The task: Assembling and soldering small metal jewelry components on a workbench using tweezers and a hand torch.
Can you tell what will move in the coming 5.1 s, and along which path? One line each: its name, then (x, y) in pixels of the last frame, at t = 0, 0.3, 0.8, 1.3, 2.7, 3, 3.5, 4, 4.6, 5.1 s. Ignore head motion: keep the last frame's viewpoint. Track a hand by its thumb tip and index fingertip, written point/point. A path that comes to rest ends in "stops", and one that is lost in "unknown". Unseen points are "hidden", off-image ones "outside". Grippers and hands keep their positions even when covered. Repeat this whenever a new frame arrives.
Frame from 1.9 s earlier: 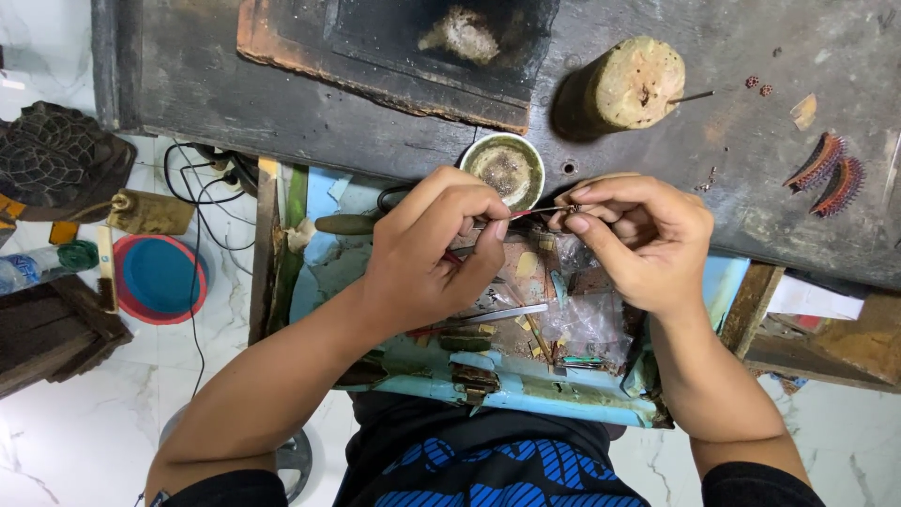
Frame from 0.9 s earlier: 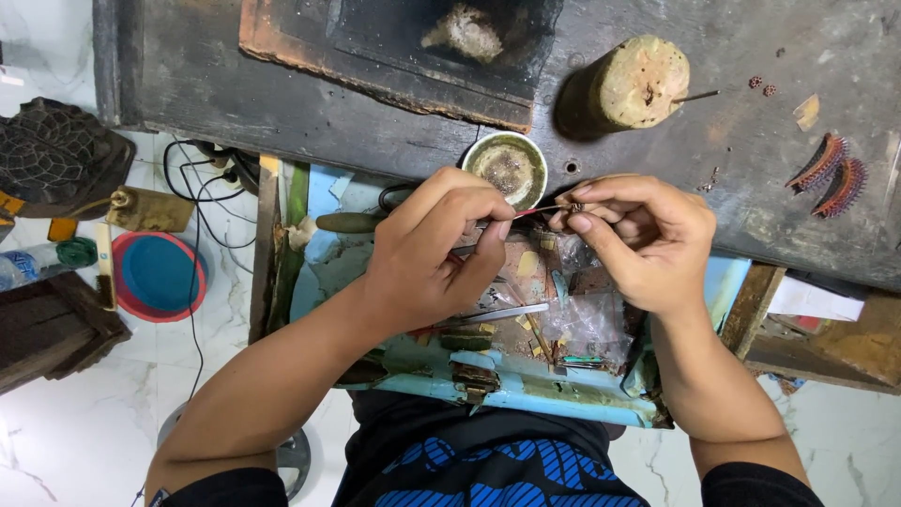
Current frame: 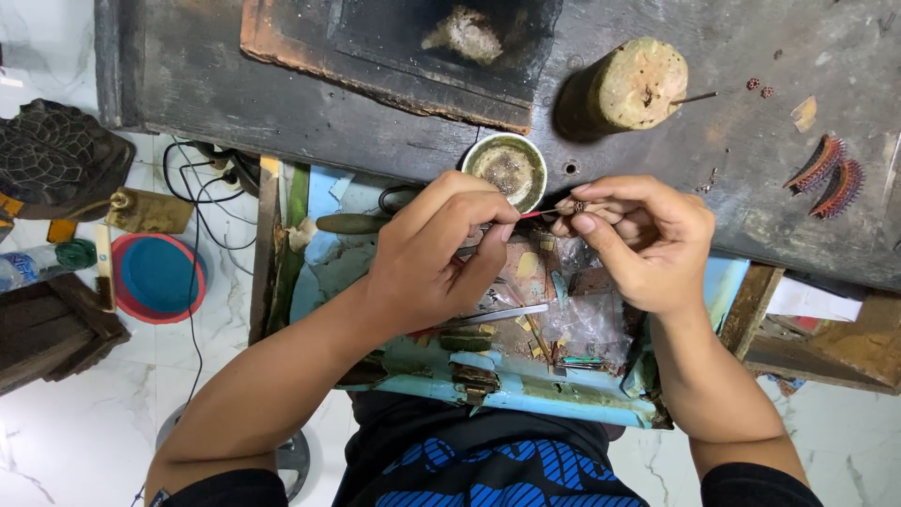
thin red applicator stick: (525, 215) (524, 214) (523, 216) (518, 211) (469, 181) stops
small round metal jewelry piece: (579, 206) (579, 206) (577, 209) (579, 206) hidden hidden (473, 30) stops
light blue lined tool drawer: (511, 321) (511, 321) (511, 321) (511, 321) (511, 321) (511, 321) (511, 321) (499, 309) (501, 258) (508, 247)
left hand: (508, 214)/(519, 219) (506, 213)/(518, 216) (507, 217)/(518, 219) (498, 214)/(506, 214) (381, 155)/(365, 122) (379, 152)/(363, 120) (395, 198)/(387, 161) (424, 390)/(431, 380) (445, 295)/(422, 283) outside
right hand: (577, 212)/(583, 194) (577, 213)/(582, 194) (575, 221)/(587, 195) (587, 214)/(588, 193) (494, 37)/(487, 25) (487, 28)/(497, 27) (558, 23)/outside (759, 320)/(756, 318) (573, 322)/(573, 331) (535, 338)/(524, 339)

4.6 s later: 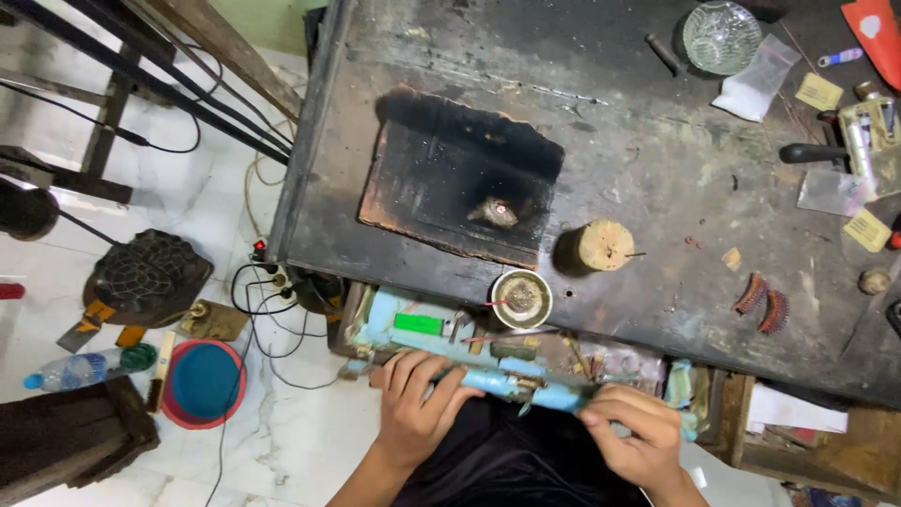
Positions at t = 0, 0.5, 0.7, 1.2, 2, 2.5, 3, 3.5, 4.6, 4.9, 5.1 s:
metal hand torch: hidden hidden hidden (174, 359) (493, 327) (571, 315) (551, 314) (552, 324) (535, 360) (510, 356) (493, 339)
green lighter: (421, 324) (421, 324) (421, 324) (421, 324) (429, 311) (184, 364) hidden hidden (499, 314) (421, 322) (411, 298)
left hand: (481, 385)/(465, 374) (152, 103)/(169, 86) (241, 115)/(255, 116) (280, 410)/(271, 410) (429, 318)/(435, 307) (183, 416)/(190, 372) unknown
right hand: (583, 409)/(585, 419) (554, 418)/(545, 423) (555, 426)/(542, 425) (385, 472)/(376, 398) (530, 409)/(504, 406) (555, 413)/(533, 397) (536, 403)/(515, 397) (532, 413)/(515, 391) (505, 460)/(538, 396) (482, 449)/(515, 380) (473, 430)/(502, 359)

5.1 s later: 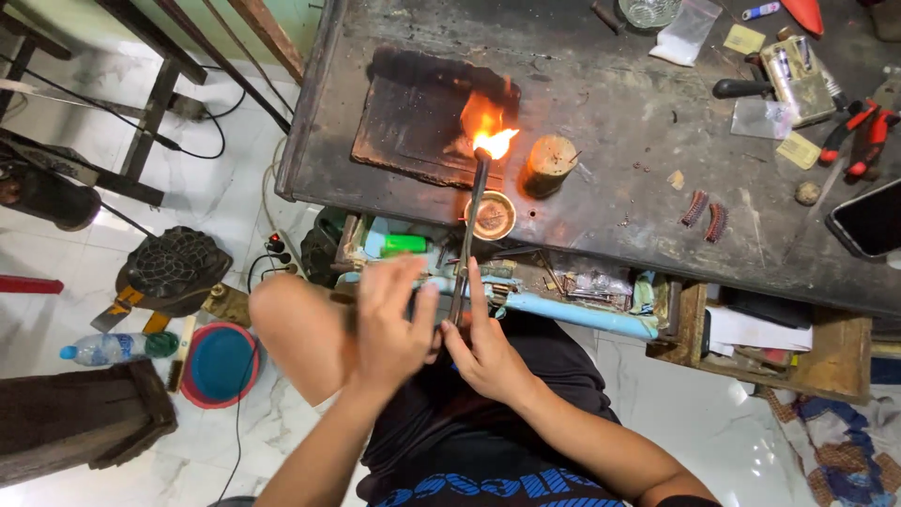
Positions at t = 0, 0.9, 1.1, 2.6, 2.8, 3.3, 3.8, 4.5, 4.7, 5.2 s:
metal hand torch: (466, 246) (439, 208) (430, 196) (439, 194) (430, 196) (433, 192) stops
left hand: (435, 284)/(426, 258) (416, 273)/(420, 241) (411, 264)/(415, 233) (416, 264)/(422, 228) (409, 265)/(415, 231) (411, 263)/(417, 227) stops
right hand: (452, 327)/(474, 263) (528, 266)/(528, 253) (526, 268)/(525, 260) (513, 263)/(518, 254) stops

